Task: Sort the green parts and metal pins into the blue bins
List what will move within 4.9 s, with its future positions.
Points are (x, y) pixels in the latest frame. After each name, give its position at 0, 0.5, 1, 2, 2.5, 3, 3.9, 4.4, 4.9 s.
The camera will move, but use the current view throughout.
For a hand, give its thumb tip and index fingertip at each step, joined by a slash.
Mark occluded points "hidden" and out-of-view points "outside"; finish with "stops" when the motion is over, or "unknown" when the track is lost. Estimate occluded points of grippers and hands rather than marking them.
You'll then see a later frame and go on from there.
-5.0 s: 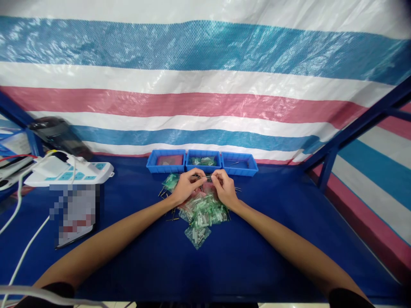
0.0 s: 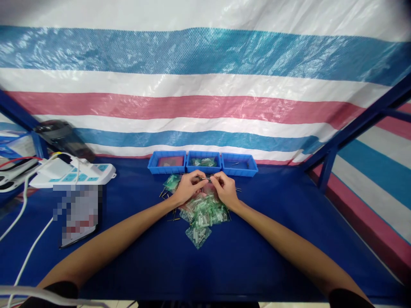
left hand: (208, 182)/(205, 181) (208, 181)/(207, 178) (206, 178)/(205, 176) (204, 176)/(203, 173) (204, 176)/(204, 172) (199, 171)/(202, 170) (200, 174)/(201, 170) (202, 175)/(201, 169) (204, 175)/(203, 177)
right hand: (212, 178)/(213, 183) (212, 178)/(212, 180) (209, 179)/(209, 182) (209, 179)/(209, 183) (208, 181)/(206, 178) (212, 179)/(211, 185) (210, 179)/(211, 185) (210, 179)/(210, 184) (209, 179)/(207, 179)

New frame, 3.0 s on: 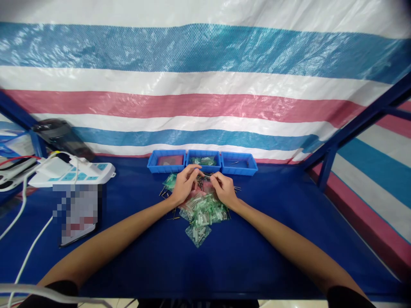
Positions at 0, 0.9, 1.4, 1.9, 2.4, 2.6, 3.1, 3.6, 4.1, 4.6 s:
left hand: (199, 170)/(201, 168) (200, 173)/(200, 168) (202, 173)/(201, 168) (203, 174)/(202, 175) (201, 171)/(202, 170) (201, 172)/(204, 170) (205, 176)/(203, 169) (200, 171)/(201, 167) stops
right hand: (211, 177)/(211, 184) (210, 178)/(211, 184) (210, 178)/(209, 183) (209, 178)/(206, 178) (214, 176)/(210, 172) (218, 175)/(216, 170) (207, 177)/(204, 175) (207, 183)/(208, 188) (226, 157)/(223, 159) (219, 185)/(220, 183)

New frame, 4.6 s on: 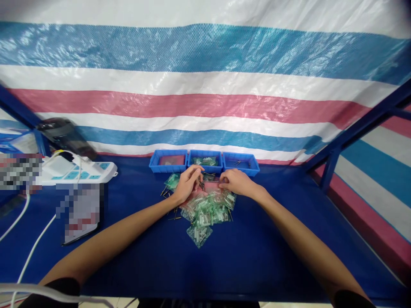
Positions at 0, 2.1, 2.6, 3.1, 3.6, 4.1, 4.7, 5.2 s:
small clear bag with green part: (228, 201) (208, 173) (208, 173) (209, 173) (208, 177) stops
left hand: (201, 169)/(204, 171) (208, 176)/(201, 182) (208, 175)/(201, 183) (208, 175)/(202, 182) (208, 178)/(204, 180) (209, 179)/(203, 182) (207, 176)/(203, 178) (208, 177)/(207, 178)

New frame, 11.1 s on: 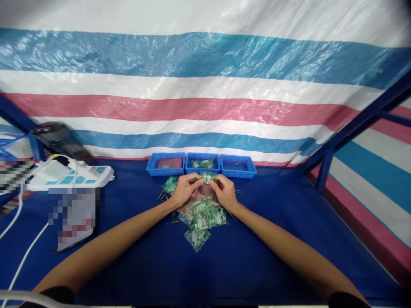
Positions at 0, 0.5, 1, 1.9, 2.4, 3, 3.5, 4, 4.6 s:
small clear bag with green part: (208, 178) (208, 178) (207, 170) (204, 164) (204, 164) (204, 164) (204, 164) hidden hidden
small clear bag with green part: (197, 239) (197, 239) (197, 239) (197, 239) (197, 238) (198, 238) (190, 237) (200, 172) (204, 168)
left hand: (205, 180)/(200, 185) (204, 179)/(202, 181) (199, 176)/(200, 172) (177, 240)/(184, 199) unknown
right hand: (211, 180)/(213, 187) (220, 169)/(220, 164) (210, 171)/(213, 176) (210, 236)/(212, 195) (206, 228)/(209, 191) (212, 215)/(208, 209) (212, 213)/(200, 208) (210, 174)/(206, 176) (210, 171)/(212, 177)

